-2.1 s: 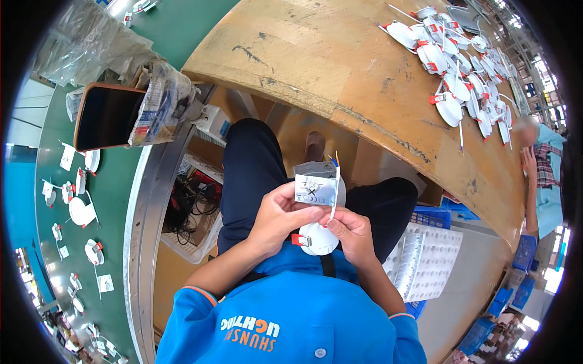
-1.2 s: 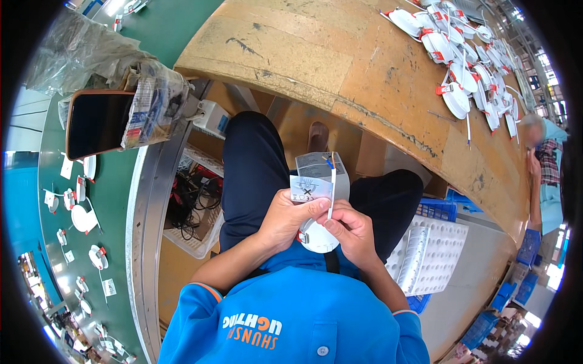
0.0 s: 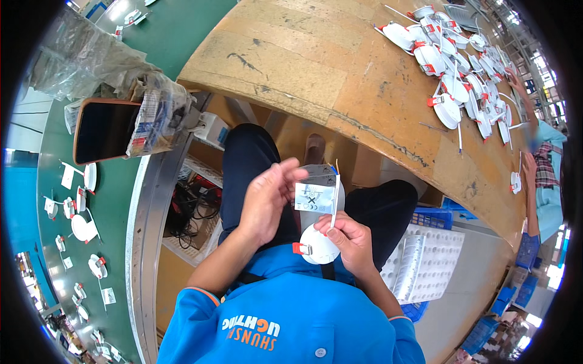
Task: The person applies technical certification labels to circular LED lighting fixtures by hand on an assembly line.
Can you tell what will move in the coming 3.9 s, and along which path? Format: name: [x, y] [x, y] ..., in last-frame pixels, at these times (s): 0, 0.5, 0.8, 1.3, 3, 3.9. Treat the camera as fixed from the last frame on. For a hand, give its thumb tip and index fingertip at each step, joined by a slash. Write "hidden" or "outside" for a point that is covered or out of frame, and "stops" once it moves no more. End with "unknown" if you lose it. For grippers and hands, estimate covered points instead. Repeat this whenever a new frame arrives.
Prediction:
round white LED downlight with label tag: [319, 244] [316, 243] [328, 236] [327, 217] [183, 7] [183, 7]
left hand: [283, 169]/[299, 168] [323, 208]/[327, 203] [299, 181]/[305, 185] [307, 211]/[313, 187] [313, 141]/[307, 137] [319, 139]/[314, 129]
right hand: [327, 233]/[321, 232] [324, 230]/[319, 229] [340, 221]/[332, 221] [345, 204]/[336, 199] [414, 143]/[416, 130] [388, 182]/[385, 169]

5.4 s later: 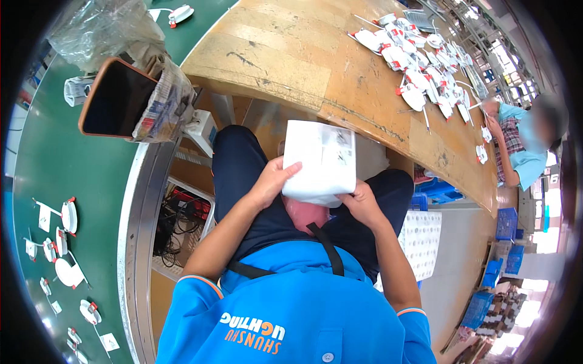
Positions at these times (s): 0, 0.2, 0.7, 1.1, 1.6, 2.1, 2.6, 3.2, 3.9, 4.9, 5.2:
round white LED downlight with red clips: [413, 97] [413, 97] [413, 97] [413, 97] [413, 97] [413, 97] [413, 97] [413, 97] [413, 97] [310, 241] [317, 237]
label backing sheet: [319, 162] [320, 160] [346, 158] [334, 165] [342, 168] [345, 167] [344, 170] [311, 183] [306, 181] stops
silver certification label: hidden hidden hidden hidden hidden hidden hidden [462, 182] [452, 166] [395, 174] [373, 177]
left hand: [301, 164]/[307, 161] [309, 189]/[310, 173] [326, 196]/[327, 185] [322, 200]/[327, 193] [324, 203]/[330, 197] [323, 202]/[330, 195] [324, 201]/[331, 193] [300, 191]/[297, 188] [391, 124]/[385, 121] [309, 200]/[312, 191] [321, 201]/[321, 198]
right hand: [337, 195]/[333, 186] [332, 195]/[328, 187] [329, 186]/[330, 175] [329, 192]/[325, 187] [330, 194]/[330, 189] [334, 192]/[332, 187] [335, 190]/[334, 187] [468, 195]/[470, 190] [455, 176]/[456, 175] [405, 181]/[407, 176] [395, 180]/[394, 175]

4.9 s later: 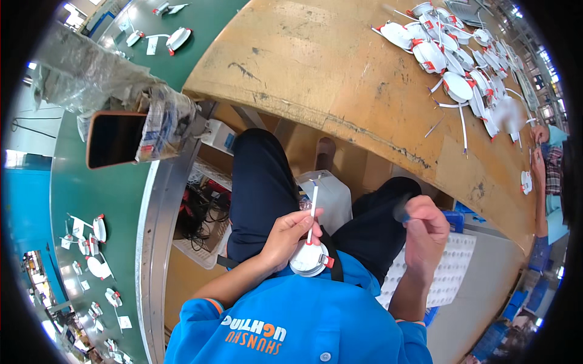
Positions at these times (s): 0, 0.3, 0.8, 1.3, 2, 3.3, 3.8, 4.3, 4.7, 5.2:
round white LED downlight with red clips: [309, 258] [313, 258] [318, 257] [326, 253] hidden [329, 254] stops
silver certification label: [402, 211] [372, 214] [329, 232] [343, 220] hidden [345, 217] [344, 218] stops
left hand: [311, 220]/[319, 209] [321, 224]/[321, 221] [301, 204]/[338, 223] [333, 213]/[334, 225] [343, 223]/[348, 217] [340, 222]/[344, 229] [338, 219]/[345, 232] [338, 219]/[346, 229] stops
right hand: [412, 223]/[416, 217] [397, 222]/[398, 215] [356, 271]/[350, 266] [380, 227]/[384, 206] [309, 258]/[311, 252] unknown

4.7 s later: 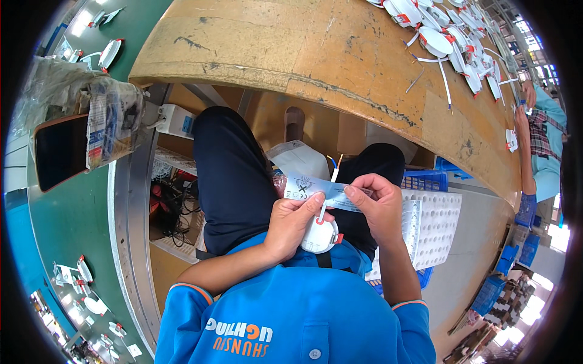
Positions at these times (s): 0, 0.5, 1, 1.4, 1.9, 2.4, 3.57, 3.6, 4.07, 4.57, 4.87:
round white LED downlight with red clips: [320, 234] [319, 235] [325, 237] [324, 236] [317, 231] [297, 235] [299, 239] stops
silver certification label: [328, 193] [328, 195] [338, 199] [341, 196] [342, 193] [312, 187] [308, 192] stops
left hand: [319, 194]/[330, 204] [321, 198]/[329, 206] [331, 202]/[335, 213] [329, 205]/[327, 198] [322, 213]/[316, 191] [291, 207]/[293, 189] [289, 210]/[293, 198] stops
right hand: [349, 190]/[350, 189] [351, 188]/[351, 184] [364, 180]/[355, 173] [363, 178]/[354, 182] [366, 170]/[357, 167] [327, 216]/[327, 202] [332, 204]/[330, 204] stops

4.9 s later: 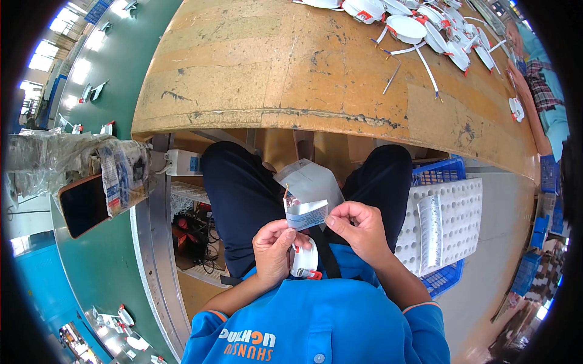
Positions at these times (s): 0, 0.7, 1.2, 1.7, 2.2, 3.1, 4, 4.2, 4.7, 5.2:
round white LED downlight with red clips: [304, 258] [303, 258] [304, 260] [307, 261] [315, 231] [323, 243] [325, 238] stops
silver certification label: [307, 215] [305, 215] [309, 215] [314, 218] [300, 193] [309, 202] [300, 203] [298, 201] [295, 201] [294, 205]
left hand: [288, 233]/[293, 223] [287, 230]/[293, 221] [290, 231]/[296, 222] [295, 234]/[299, 224] [301, 222]/[292, 220] [296, 210]/[294, 192] [288, 203]/[282, 203] [285, 201]/[279, 202] [283, 203]/[279, 205] [282, 205]/[277, 211]
right hand: [328, 221]/[329, 220] [342, 206]/[344, 200] [331, 209]/[330, 204] [323, 228]/[318, 205] [303, 230]/[307, 216] [320, 232]/[320, 227] [319, 221]/[325, 218] [318, 217]/[324, 218] [314, 218]/[321, 217] [313, 221]/[319, 220]

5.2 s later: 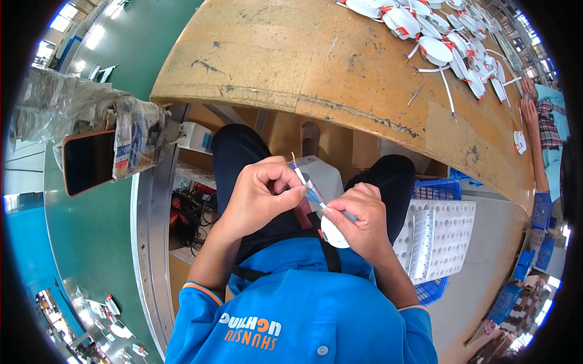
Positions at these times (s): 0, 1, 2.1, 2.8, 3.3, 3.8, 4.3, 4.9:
left hand: [303, 191]/[298, 196] [306, 197]/[300, 199] [303, 189]/[298, 187] [303, 191]/[298, 188] [305, 188]/[300, 185] [303, 184]/[297, 182] [307, 184]/[300, 179] [307, 184]/[300, 176]

